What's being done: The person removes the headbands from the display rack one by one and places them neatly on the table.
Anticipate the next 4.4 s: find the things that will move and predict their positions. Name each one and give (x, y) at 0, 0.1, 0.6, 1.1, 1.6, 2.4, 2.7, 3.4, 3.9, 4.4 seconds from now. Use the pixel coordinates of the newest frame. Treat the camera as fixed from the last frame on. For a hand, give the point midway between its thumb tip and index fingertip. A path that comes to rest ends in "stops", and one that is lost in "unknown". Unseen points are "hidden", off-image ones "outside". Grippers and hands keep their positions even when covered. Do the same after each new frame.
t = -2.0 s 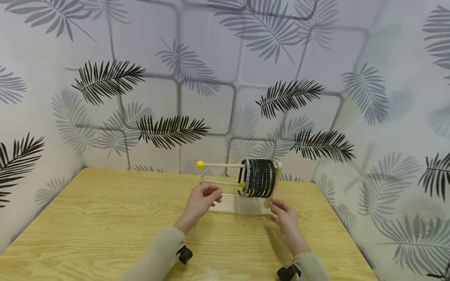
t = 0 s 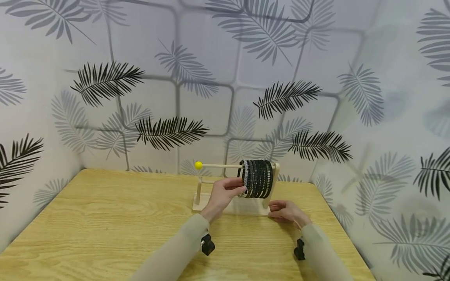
silver and black toothed headband: (245, 176) (245, 176) (243, 176) (239, 176) (228, 176) (208, 171) (202, 173) (194, 172) (183, 170) (172, 175)
left hand: (244, 180) (244, 180) (244, 180) (239, 178) (230, 177) (210, 171) (206, 170) (198, 169) (189, 171) (179, 178)

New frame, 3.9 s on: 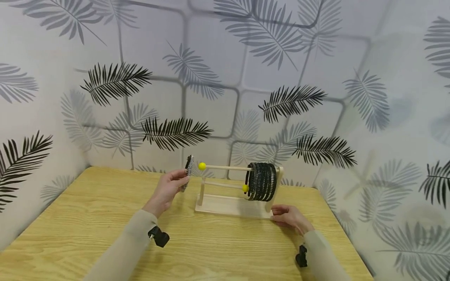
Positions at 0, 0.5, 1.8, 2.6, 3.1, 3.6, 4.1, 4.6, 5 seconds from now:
silver and black toothed headband: (187, 171) (176, 175) (151, 189) (130, 186) (122, 185) (121, 184) (120, 184) (113, 183) (111, 182)
left hand: (193, 171) (183, 178) (160, 190) (141, 190) (132, 189) (135, 187) (134, 188) (127, 186) (126, 185)

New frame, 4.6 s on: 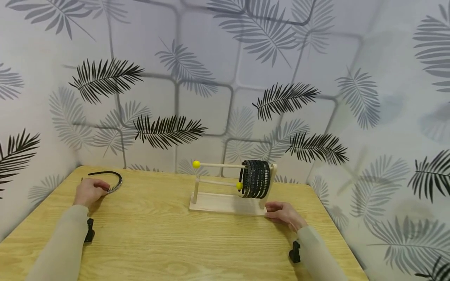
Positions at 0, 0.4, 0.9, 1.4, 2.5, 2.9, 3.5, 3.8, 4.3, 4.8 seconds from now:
left hand: (120, 186) (118, 184) (115, 182) (126, 179) (170, 183) (183, 184) (194, 186) (197, 185) (202, 185) (211, 185)

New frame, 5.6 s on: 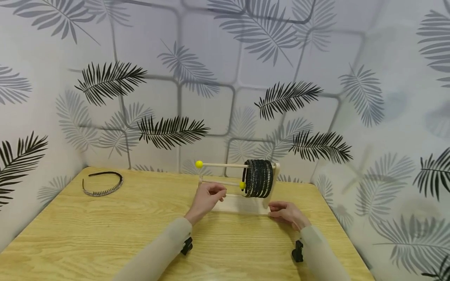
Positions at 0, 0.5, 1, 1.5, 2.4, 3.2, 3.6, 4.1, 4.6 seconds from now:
black toothed headband: (250, 177) (250, 177) (250, 177) (250, 177) (250, 177) (248, 177) (242, 176) (232, 174) (222, 175)
left hand: (229, 186) (238, 183) (244, 181) (248, 180) (250, 179) (247, 179) (244, 179) (233, 177) (223, 177)

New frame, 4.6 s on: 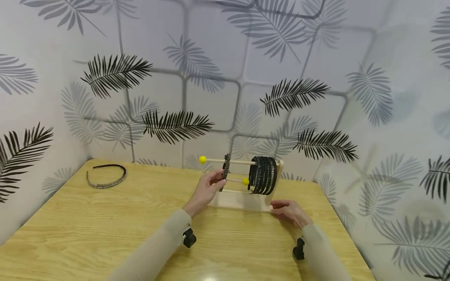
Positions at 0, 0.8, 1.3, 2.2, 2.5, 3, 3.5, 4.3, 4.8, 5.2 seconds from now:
black toothed headband: (225, 171) (210, 170) (206, 169) (193, 168) (188, 169) (178, 169) (168, 174) (151, 176) (145, 176) (142, 176)
left hand: (227, 173) (212, 169) (207, 166) (198, 168) (195, 173) (188, 174) (181, 176) (168, 178) (161, 179) (158, 178)

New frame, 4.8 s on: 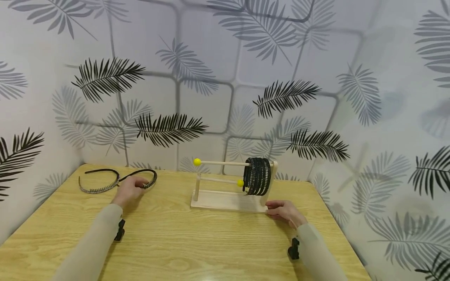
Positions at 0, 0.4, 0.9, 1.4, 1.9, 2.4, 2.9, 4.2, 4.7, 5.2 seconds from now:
left hand: (156, 182) (153, 182) (148, 183) (148, 182) (147, 183) (148, 180) (158, 179) (195, 176) (204, 178) (215, 179)

